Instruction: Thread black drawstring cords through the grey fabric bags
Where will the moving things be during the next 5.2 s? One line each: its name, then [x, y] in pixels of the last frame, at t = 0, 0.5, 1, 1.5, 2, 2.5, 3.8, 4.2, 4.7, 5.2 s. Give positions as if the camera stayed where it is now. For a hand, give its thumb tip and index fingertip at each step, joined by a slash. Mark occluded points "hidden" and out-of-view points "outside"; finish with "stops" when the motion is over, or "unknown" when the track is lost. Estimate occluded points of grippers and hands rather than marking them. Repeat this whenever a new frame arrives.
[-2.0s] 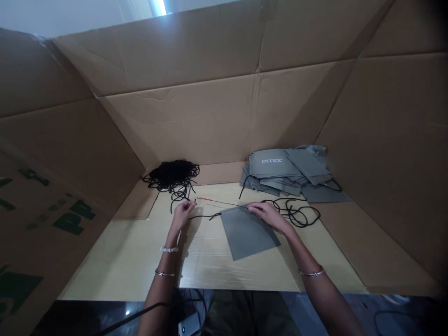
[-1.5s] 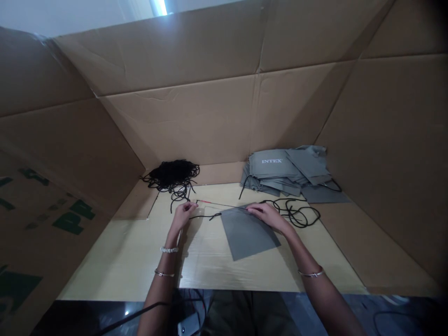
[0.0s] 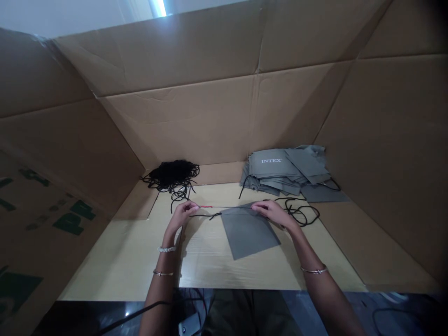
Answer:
black drawstring cord: [204, 216] [204, 215] [204, 215] [215, 215] [211, 214] [202, 217] [217, 224] [217, 222] [218, 223] [212, 222]
long red-tipped threading rod: [231, 207] [233, 179] [224, 175] [210, 170] [181, 191] [182, 195] [180, 199] [180, 197] [177, 206] [160, 218]
left hand: [199, 207]/[197, 209] [193, 200]/[193, 204] [192, 199]/[195, 202] [211, 207]/[210, 212] [202, 201]/[205, 202] [197, 199]/[200, 200] [203, 200]/[204, 203] [197, 200]/[200, 208] [207, 209]/[207, 208] [202, 206]/[202, 207]
right hand: [253, 207]/[252, 212] [246, 181]/[240, 175] [228, 204]/[224, 200] [206, 178]/[204, 183] [203, 190]/[200, 194] [199, 209]/[197, 207] [206, 206]/[205, 208] [209, 202]/[208, 203] [208, 208]/[206, 210] [228, 214]/[229, 211]

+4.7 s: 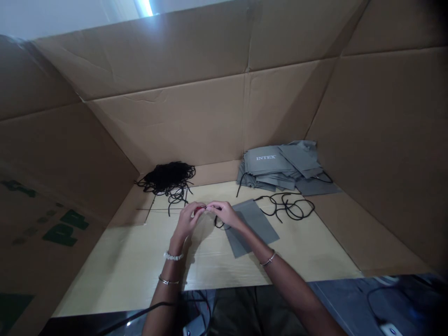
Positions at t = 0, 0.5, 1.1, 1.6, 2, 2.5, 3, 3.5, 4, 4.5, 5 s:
grey INTEX fabric bag: [251, 226] [246, 232] [248, 232] [244, 239] [253, 235] [245, 229] [216, 171] [210, 186] [229, 206] [226, 201] [226, 196]
black drawstring cord: [217, 223] [212, 222] [211, 224] [209, 224] [209, 228] [215, 214] [205, 193] [201, 194] [208, 201] [210, 196] [215, 184]
long red-tipped threading rod: [175, 208] [158, 222] [157, 223] [159, 223] [160, 221] [160, 217] [151, 208] [148, 202] [153, 196] [160, 202] [165, 196]
left hand: [205, 210]/[206, 209] [201, 207]/[200, 207] [201, 207]/[201, 208] [207, 210]/[206, 211] [211, 213]/[209, 216] [211, 205]/[208, 210] [206, 184]/[200, 189] [200, 180]/[196, 185] [204, 189]/[203, 195] [206, 178]/[204, 186] [208, 176]/[206, 181]
right hand: [206, 208]/[205, 210] [226, 213]/[227, 209] [229, 216]/[228, 211] [227, 218]/[227, 218] [218, 217]/[225, 219] [222, 204]/[223, 208] [222, 184]/[212, 183] [213, 179]/[206, 178] [206, 188]/[206, 192] [209, 181]/[207, 183] [215, 174]/[216, 176]

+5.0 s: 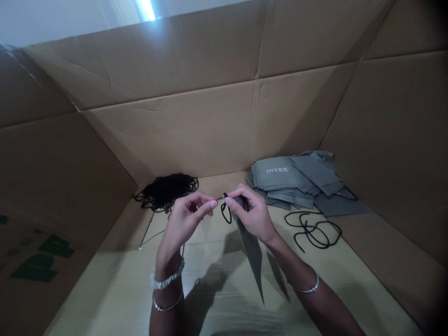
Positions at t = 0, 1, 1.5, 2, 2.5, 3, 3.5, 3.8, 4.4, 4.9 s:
grey INTEX fabric bag: [251, 247] [247, 244] [223, 219] [241, 185] [233, 180] [222, 193] [217, 226] [211, 244] [208, 195] [208, 190]
black drawstring cord: [226, 213] [229, 204] [219, 199] [213, 231] [224, 239] [222, 197] [235, 241] [232, 262] [215, 222] [227, 260]
long red-tipped threading rod: [162, 231] [184, 250] [165, 244] [158, 245] [164, 251] [147, 244] [143, 229] [142, 225] [139, 232] [153, 269]
left hand: [218, 202]/[215, 207] [226, 192]/[222, 192] [211, 200]/[209, 199] [221, 212]/[220, 214] [227, 217]/[225, 222] [215, 209]/[215, 211] [207, 223]/[211, 226] [204, 231]/[210, 238] [192, 243]/[197, 249] [224, 238]/[222, 247]
right hand: [227, 199]/[228, 202] [231, 196]/[223, 192] [230, 203]/[221, 187] [240, 205]/[232, 205] [246, 211]/[237, 208] [236, 198]/[232, 191] [238, 203]/[227, 195] [235, 218]/[224, 214] [244, 208]/[235, 212] [239, 213]/[231, 215]

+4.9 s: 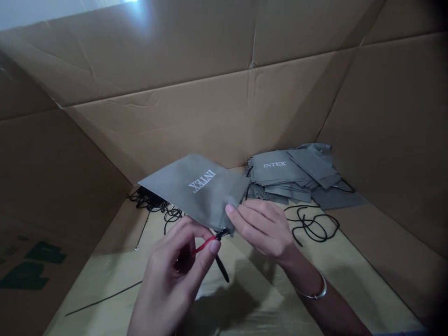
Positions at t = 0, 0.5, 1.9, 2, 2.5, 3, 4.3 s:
grey INTEX fabric bag: [200, 189] [205, 173] [206, 162] [205, 161] [201, 166] [195, 187] [227, 204]
black drawstring cord: [222, 266] [221, 266] [224, 253] [224, 253] [222, 254] [218, 244] [218, 231]
long red-tipped threading rod: [138, 283] [138, 279] [144, 274] [143, 273] [144, 270] [139, 280] [132, 259]
left hand: [217, 242]/[216, 252] [222, 236]/[213, 252] [226, 226]/[220, 240] [225, 226]/[220, 239] [224, 225]/[219, 235] [215, 214]/[210, 229] [206, 212]/[206, 219]
right hand: [234, 213]/[225, 217] [241, 211]/[229, 208] [242, 205]/[231, 200] [242, 206]/[231, 200] [237, 206]/[227, 202] [227, 200]/[217, 199] [226, 201]/[219, 200]

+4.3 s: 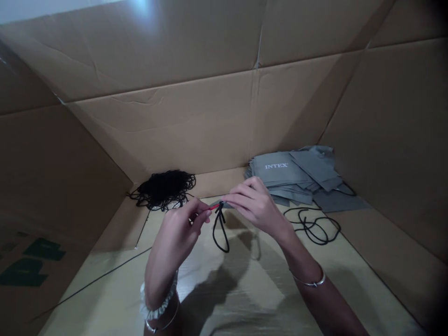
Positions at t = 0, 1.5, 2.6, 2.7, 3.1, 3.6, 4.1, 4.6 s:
grey INTEX fabric bag: [230, 204] [239, 237] [247, 251] [246, 247] [246, 242] [245, 227] [235, 225] [242, 230]
black drawstring cord: [221, 231] [215, 254] [218, 235] [219, 233] [221, 244] [227, 251] [220, 250] [231, 249]
long red-tipped threading rod: [133, 258] [130, 262] [151, 209] [152, 207] [138, 223] [129, 262] [127, 258] [138, 256]
left hand: [209, 212]/[208, 219] [212, 226]/[211, 241] [218, 231]/[220, 226] [220, 227]/[224, 221] [202, 226]/[208, 228] [203, 240]/[211, 239] [201, 238]/[211, 239] [205, 237]/[217, 241]
right hand: [228, 201]/[222, 201] [229, 223]/[228, 227] [238, 216]/[247, 232] [238, 216]/[246, 232] [241, 224]/[238, 230] [252, 222]/[243, 225] [244, 220]/[237, 225] [246, 221]/[240, 229]

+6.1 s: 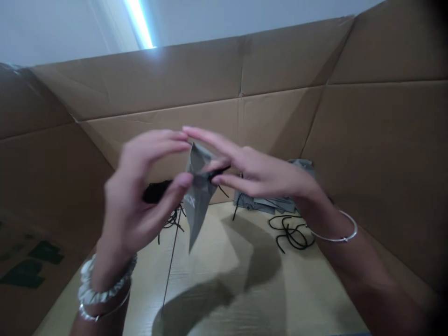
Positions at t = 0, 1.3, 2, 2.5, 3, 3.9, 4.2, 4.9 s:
grey INTEX fabric bag: [199, 191] [200, 249] [196, 248] [199, 243] [204, 243] [198, 255] [195, 259] [194, 258]
black drawstring cord: [219, 175] [223, 222] [218, 219] [219, 216] [220, 217] [218, 215] [218, 217] [220, 226]
long red-tipped threading rod: hidden [268, 253] [277, 224] [278, 228] [283, 222] [274, 212] [272, 214] [267, 217]
right hand: [219, 177]/[188, 126] [224, 228]/[227, 236] [220, 222]/[224, 233] [220, 222]/[230, 233] [222, 223]/[231, 233] [218, 222]/[223, 231] [219, 219]/[220, 222] [216, 219]/[216, 223]

